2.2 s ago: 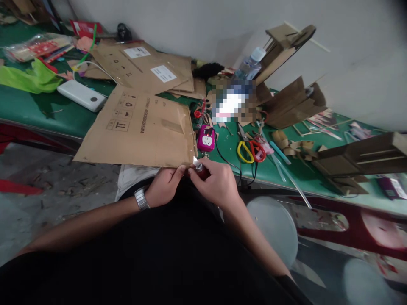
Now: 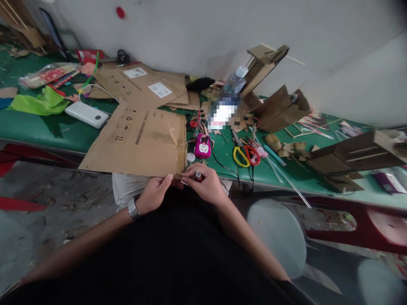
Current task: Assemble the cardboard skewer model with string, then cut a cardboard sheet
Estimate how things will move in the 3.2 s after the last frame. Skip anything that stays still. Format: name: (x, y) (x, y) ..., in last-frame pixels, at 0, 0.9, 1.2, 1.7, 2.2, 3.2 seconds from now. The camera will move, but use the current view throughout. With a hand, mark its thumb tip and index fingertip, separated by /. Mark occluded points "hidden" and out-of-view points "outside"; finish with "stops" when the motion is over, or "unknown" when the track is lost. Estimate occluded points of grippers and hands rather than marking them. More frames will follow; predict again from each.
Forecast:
red-handled craft knife: (198, 176) (199, 167) (189, 170) (192, 160) (187, 165) (189, 158)
strip of brown packing tape: (181, 157) (177, 165) (178, 164) (180, 156) (172, 158) (176, 154)
left hand: (174, 173)/(180, 188) (163, 178)/(167, 192) (165, 178)/(166, 190) (166, 180)/(164, 191) (158, 180)/(156, 192) (163, 185)/(156, 193)
right hand: (182, 178)/(183, 178) (181, 170)/(184, 164) (175, 171)/(180, 173) (181, 159)/(188, 162) (171, 172)/(177, 162) (173, 165)/(178, 147)

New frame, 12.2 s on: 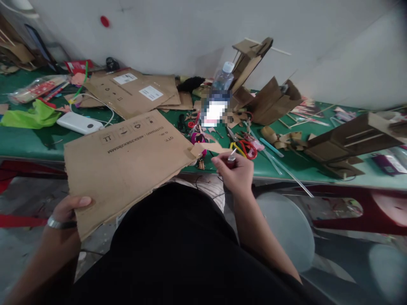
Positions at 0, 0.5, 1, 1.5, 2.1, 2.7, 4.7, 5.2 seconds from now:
printed cardboard sheet: hidden (130, 172) (130, 161) (126, 155) (126, 157) (126, 156) (118, 165) (126, 157)
red-handled craft knife: (232, 158) (213, 161) (213, 163) (194, 175) (199, 174) (204, 171) hidden hidden
strip of brown packing tape: (211, 148) (216, 154) (216, 152) (211, 167) (211, 164) (209, 162) hidden hidden
right hand: (212, 155)/(216, 160) (199, 159)/(202, 163) (200, 158)/(207, 167) (180, 171)/(192, 181) (186, 173)/(192, 180) (188, 172)/(192, 173) unknown

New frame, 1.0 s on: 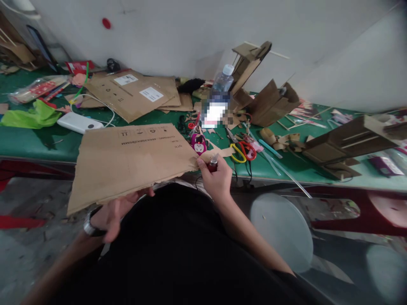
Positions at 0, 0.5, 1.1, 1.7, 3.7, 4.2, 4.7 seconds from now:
printed cardboard sheet: (130, 161) (127, 156) (127, 157) (126, 156) (118, 165) (127, 157) (132, 153)
red-handled craft knife: (213, 164) (194, 176) (199, 175) (203, 172) hidden hidden (327, 181)
strip of brown packing tape: (216, 153) (211, 168) (211, 165) (208, 163) hidden hidden (350, 164)
left hand: (122, 220)/(147, 187) (175, 172)/(173, 193) (180, 178)/(175, 193) (180, 182)/(172, 197) (175, 179)/(170, 193) (177, 173)/(173, 187) (180, 170)/(173, 183)
right hand: (200, 159)/(207, 168) (180, 172)/(192, 182) (186, 174)/(192, 180) (188, 173)/(192, 174) unknown

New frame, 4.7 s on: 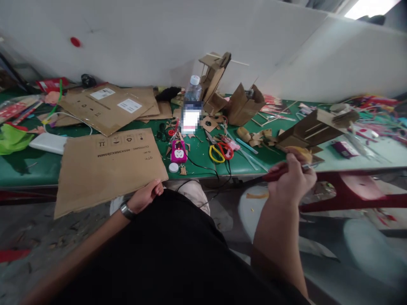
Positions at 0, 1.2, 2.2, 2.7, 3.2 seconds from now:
printed cardboard sheet: (109, 168) (113, 164) (74, 155) (48, 149) (105, 143)
red-handled craft knife: (286, 172) (273, 114) (210, 153) (203, 148) (202, 150)
strip of brown packing tape: (299, 155) (260, 134) (251, 137) stops
right hand: (289, 155)/(291, 155) (265, 120)/(268, 120) (208, 155)/(207, 149) (203, 147)/(204, 144) (219, 154)/(221, 144)

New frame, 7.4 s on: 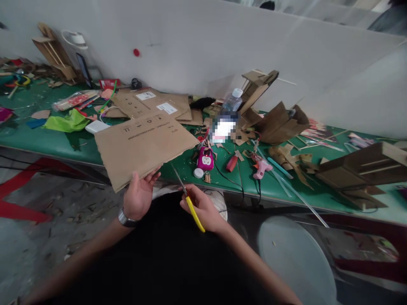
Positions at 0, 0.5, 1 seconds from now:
printed cardboard sheet: (143, 144) (138, 136) hidden
yellow and red scissors: (188, 200) (181, 198) (179, 195)
left hand: (134, 170)/(147, 164) (150, 168)/(157, 163) unknown
right hand: (177, 204)/(179, 193) (169, 201)/(171, 192) (169, 196)/(168, 193)

